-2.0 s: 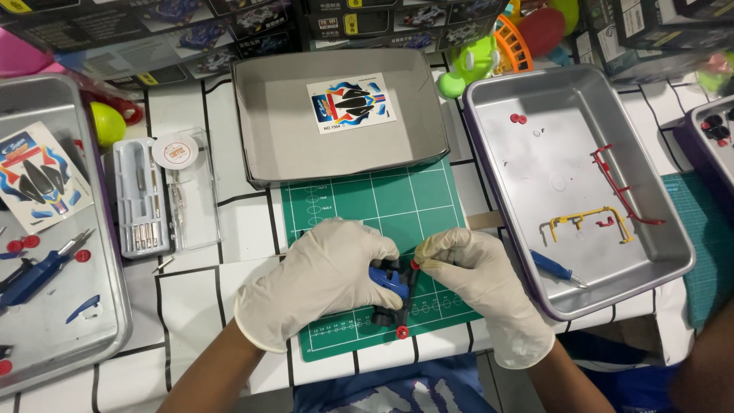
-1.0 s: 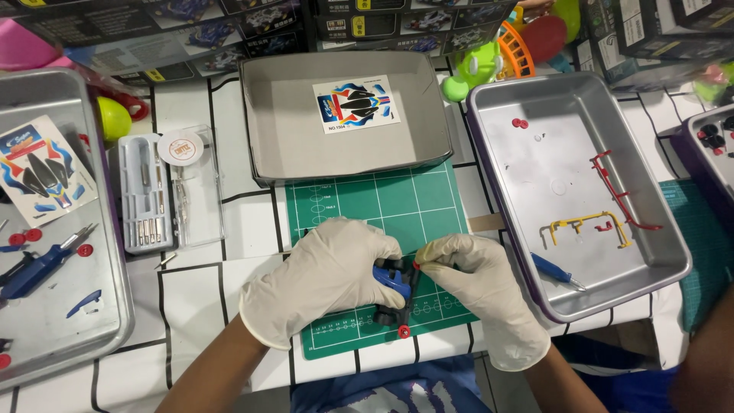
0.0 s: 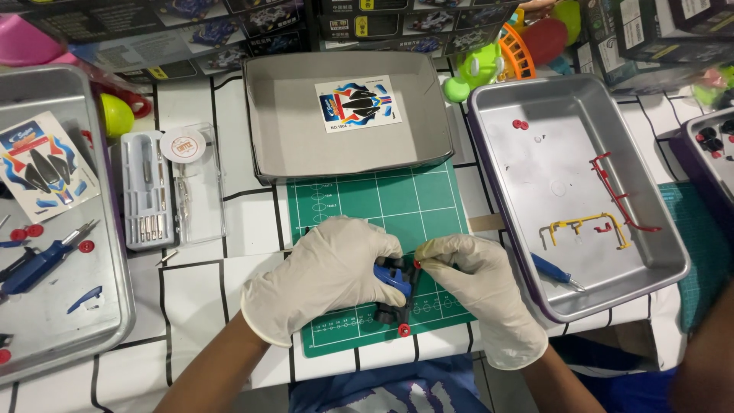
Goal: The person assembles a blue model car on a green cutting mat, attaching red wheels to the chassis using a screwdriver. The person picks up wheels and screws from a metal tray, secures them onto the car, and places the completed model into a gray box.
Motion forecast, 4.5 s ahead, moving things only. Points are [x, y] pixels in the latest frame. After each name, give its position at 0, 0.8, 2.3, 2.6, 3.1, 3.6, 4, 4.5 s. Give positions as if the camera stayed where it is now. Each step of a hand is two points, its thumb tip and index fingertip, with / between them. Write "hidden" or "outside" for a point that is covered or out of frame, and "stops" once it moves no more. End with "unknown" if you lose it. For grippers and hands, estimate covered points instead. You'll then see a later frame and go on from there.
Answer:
right hand: [421, 263]/[422, 251] [421, 261]/[419, 260] [421, 263]/[417, 256] [421, 265]/[416, 257] [419, 264]/[415, 253] [423, 264]/[418, 249] [427, 264]/[421, 249] [433, 259]/[437, 234]

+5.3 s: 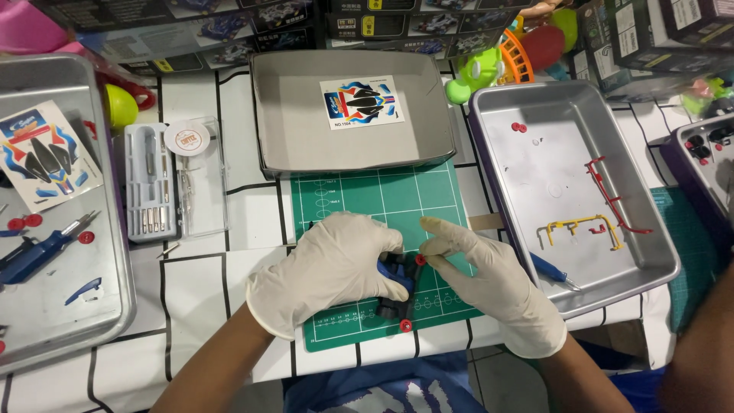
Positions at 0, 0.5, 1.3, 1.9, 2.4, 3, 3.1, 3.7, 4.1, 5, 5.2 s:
blue screwdriver: [550, 270] [550, 270] [550, 270] [550, 270] [550, 270] [550, 270] [550, 270] [547, 265] [645, 242] [468, 238] [468, 237]
left hand: [409, 301]/[398, 260] [409, 302]/[398, 259] [407, 302]/[398, 261] [405, 300]/[390, 264] [406, 301]/[382, 264] [408, 301]/[393, 258] [407, 302]/[391, 260] [407, 301]/[397, 257] stops
right hand: [433, 259]/[421, 220] [432, 262]/[418, 223] [430, 263]/[417, 222] [427, 266]/[413, 221] [427, 265]/[409, 219] [422, 268]/[418, 208] [421, 271]/[428, 205] [545, 280]/[539, 256] [645, 245]/[665, 229] [464, 243]/[457, 234] [464, 243]/[456, 236]

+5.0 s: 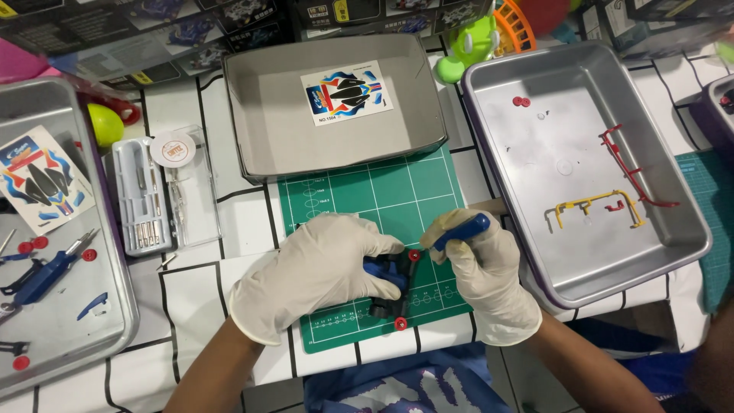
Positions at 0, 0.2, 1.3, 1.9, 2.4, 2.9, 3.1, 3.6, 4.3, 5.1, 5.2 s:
blue screwdriver: [456, 234] [455, 234] [450, 232] [448, 240] [448, 236] [451, 233] [453, 233] [452, 232] [454, 229] [584, 210] [573, 216]
right hand: [452, 240]/[446, 229] [452, 241]/[444, 233] [424, 238]/[435, 225] [421, 246]/[430, 243] [435, 240]/[427, 233] [443, 234]/[431, 225] [432, 237]/[433, 235] [438, 232]/[427, 232] [438, 225]/[432, 230] [572, 222]/[576, 205] [560, 227]/[563, 219]

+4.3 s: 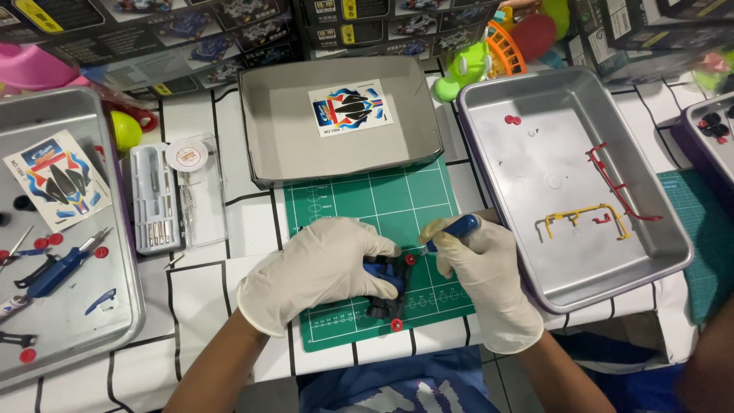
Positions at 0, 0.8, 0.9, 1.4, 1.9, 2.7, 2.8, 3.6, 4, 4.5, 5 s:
blue model car: [384, 279] [380, 278] [379, 279] [376, 281] [355, 284] [393, 299] [395, 299] [400, 287] [412, 300] stops
blue screwdriver: [450, 233] [571, 218] [562, 224] [543, 244] stops
small red wheel: [409, 260] [410, 261] [412, 262] [414, 263] [421, 268] [456, 310] [459, 316] [455, 321] [455, 359] stops
small red wheel: [516, 120] [516, 120] [516, 120] [516, 120] [516, 120] [518, 122] [516, 122] [508, 209] [448, 239] [432, 242] [430, 240]
left hand: [393, 295]/[390, 266] [395, 300]/[392, 252] [394, 308]/[389, 252] [392, 305]/[392, 253] [340, 297]/[310, 222] [367, 264]/[351, 249] [383, 255]/[356, 235] [401, 259]/[380, 212] [424, 279]/[418, 238] stops
right hand: [435, 227]/[429, 232] [560, 228]/[564, 213] [550, 234]/[553, 227] [545, 259]/[545, 226] [552, 131]/[538, 124] [515, 132]/[515, 119] [516, 130]/[513, 116] [510, 223]/[509, 197] [446, 252]/[450, 228] [429, 251]/[432, 230] [428, 249]/[432, 228]

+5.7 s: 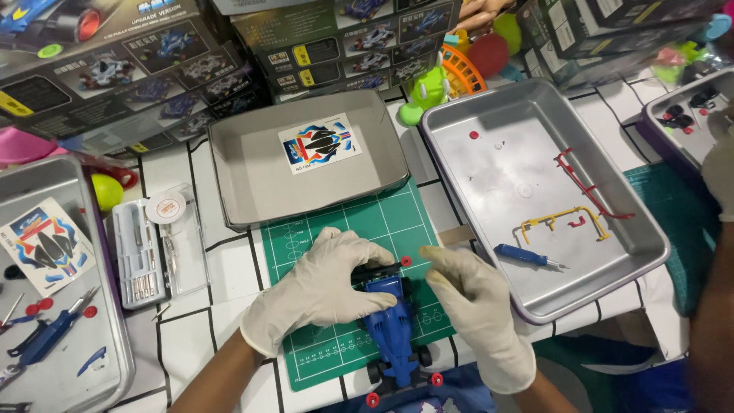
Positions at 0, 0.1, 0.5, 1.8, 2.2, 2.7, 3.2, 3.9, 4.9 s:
blue model car: [390, 327] [388, 323] [384, 312] [372, 323] stops
small red wheel: [436, 380] [436, 373] [433, 356] [411, 384] [409, 380] stops
small red wheel: [405, 262] [402, 256] [394, 246] [394, 262] [393, 260] [390, 261] [391, 262] [387, 262] hidden
left hand: [397, 304]/[391, 265] [391, 299]/[387, 258] [380, 285]/[375, 248] [374, 300]/[374, 264] [371, 296]/[374, 263] stops
right hand: [432, 277]/[428, 252] [472, 298]/[470, 267] [530, 154]/[526, 138] [404, 259]/[414, 252] [399, 258]/[412, 255] [392, 257]/[405, 258] [390, 259]/[400, 259] [393, 261]/[401, 267] [394, 259]/[394, 264]

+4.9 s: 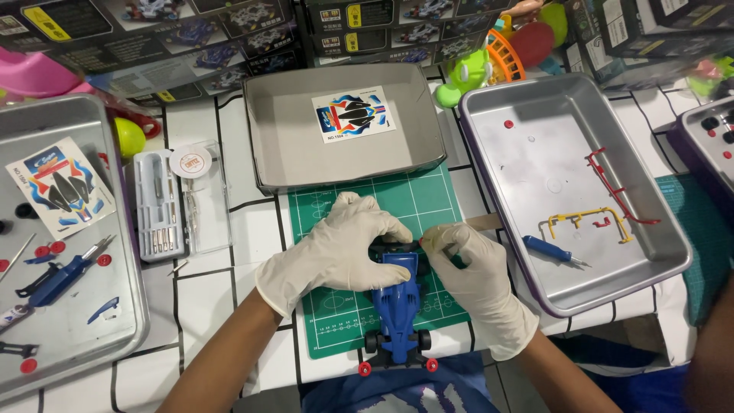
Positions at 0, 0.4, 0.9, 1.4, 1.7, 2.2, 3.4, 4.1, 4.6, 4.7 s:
left hand: [402, 272]/[403, 245] [401, 274]/[401, 246] [401, 273]/[404, 244] [399, 273]/[401, 244] [399, 273]/[401, 243] [398, 274]/[400, 244] [401, 274]/[402, 244] [407, 279]/[411, 242] [425, 288]/[416, 242] [425, 284]/[416, 243]
right hand: [427, 241]/[428, 245] [427, 243]/[430, 245] [421, 238]/[424, 237] [424, 243]/[425, 240] [426, 244]/[426, 240] [426, 245]/[423, 236] [429, 243]/[429, 232] [473, 277]/[483, 264] [533, 253]/[530, 234] [539, 253]/[535, 232]

